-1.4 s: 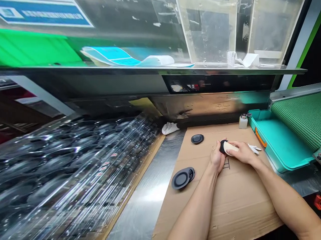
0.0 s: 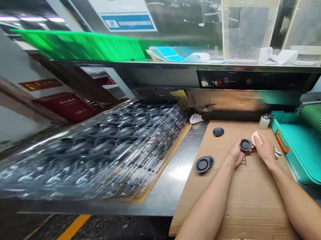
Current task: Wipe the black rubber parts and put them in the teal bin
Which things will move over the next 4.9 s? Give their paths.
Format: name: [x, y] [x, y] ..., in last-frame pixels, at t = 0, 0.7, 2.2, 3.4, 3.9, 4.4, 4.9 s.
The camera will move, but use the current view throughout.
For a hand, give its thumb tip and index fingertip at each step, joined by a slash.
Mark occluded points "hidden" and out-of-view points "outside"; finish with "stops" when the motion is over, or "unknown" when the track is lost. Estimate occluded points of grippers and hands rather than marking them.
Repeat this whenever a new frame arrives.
black round rubber part: [245, 145] [243, 145] [246, 152] [244, 149] [243, 149] [239, 145] [238, 141]
cream half-round sponge: [256, 137] [250, 144] hidden [266, 153] [266, 151] [258, 145] [250, 140]
left hand: [241, 135]/[249, 138] [239, 137]/[246, 138] [245, 140]/[250, 154] [242, 137]/[248, 144] [238, 137]/[245, 145] [234, 135]/[244, 141] [233, 135]/[239, 135]
right hand: [256, 137]/[258, 132] [248, 145]/[246, 142] [248, 147]/[248, 150] [244, 146]/[242, 149] [247, 145]/[246, 146] [249, 147]/[248, 148] [250, 146]/[249, 142]

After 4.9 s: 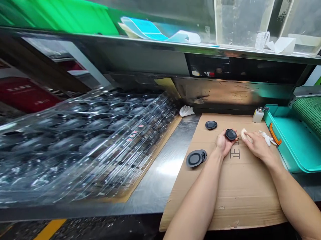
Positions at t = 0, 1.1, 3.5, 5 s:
black round rubber part: [231, 135] [235, 138] outside outside
cream half-round sponge: [244, 134] [248, 136] [248, 142] hidden
left hand: [226, 130]/[232, 129] [230, 131]/[238, 132] outside/[232, 233] outside/[230, 234]

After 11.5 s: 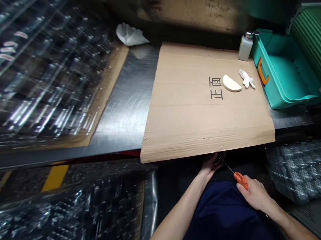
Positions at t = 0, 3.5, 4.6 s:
orange-red air blow gun: [241, 180] [294, 136] [294, 136]
left hand: [218, 153]/[218, 153] [220, 180]/[225, 173] [244, 180]/[245, 178]
right hand: [240, 183]/[243, 186] [287, 175]/[288, 171] [301, 181]/[300, 176]

